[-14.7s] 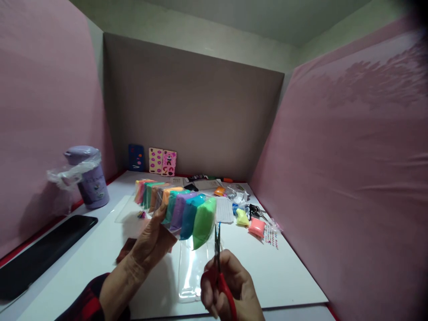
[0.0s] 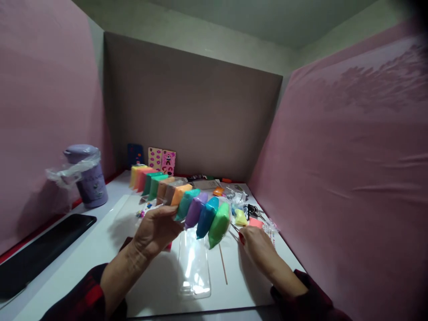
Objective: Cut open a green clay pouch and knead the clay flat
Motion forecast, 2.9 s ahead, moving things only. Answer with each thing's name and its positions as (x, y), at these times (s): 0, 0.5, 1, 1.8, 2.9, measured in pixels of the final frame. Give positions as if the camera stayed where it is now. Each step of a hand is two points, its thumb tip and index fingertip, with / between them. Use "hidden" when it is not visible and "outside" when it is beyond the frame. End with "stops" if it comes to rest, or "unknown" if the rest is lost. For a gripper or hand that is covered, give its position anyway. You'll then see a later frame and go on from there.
clear pack of multicolored clay pouches: (175, 194) (187, 205) (192, 214) (192, 215) (183, 205)
left hand: (178, 208)/(181, 192) (184, 204)/(188, 199) (187, 211)/(193, 206) (184, 212)/(189, 205) (176, 205)/(183, 194)
right hand: (249, 240)/(245, 246) (224, 221)/(225, 198) (221, 228)/(223, 229) (225, 229)/(223, 234) (226, 251)/(215, 258)

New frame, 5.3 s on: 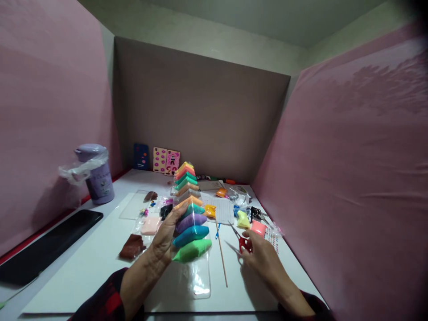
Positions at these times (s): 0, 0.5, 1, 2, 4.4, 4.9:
clear pack of multicolored clay pouches: (189, 207) (186, 207) (186, 208) (184, 209) hidden (184, 219)
red-handled scissors: (242, 243) (234, 267) (232, 266) (225, 267) (206, 263) (206, 260)
right hand: (249, 247)/(243, 243) (243, 273)/(235, 264) (240, 273)/(234, 264) (239, 275)/(230, 270) (217, 259)/(212, 266) (216, 257)/(206, 264)

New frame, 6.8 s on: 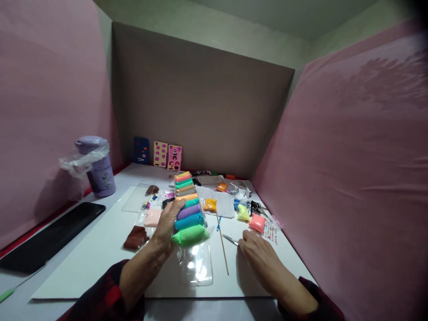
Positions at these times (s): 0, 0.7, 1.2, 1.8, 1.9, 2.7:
clear pack of multicolored clay pouches: (188, 204) (189, 207) (193, 210) (197, 209) (194, 207) (193, 208)
left hand: (188, 200)/(188, 200) (189, 198)/(191, 202) (194, 198)/(197, 200) (201, 207)/(196, 197) (199, 207)/(194, 196) (195, 201)/(192, 197)
right hand: (252, 244)/(244, 252) (219, 246)/(209, 243) (217, 255)/(204, 242) (215, 227)/(212, 233) (216, 226)/(213, 230) (216, 253)/(208, 244)

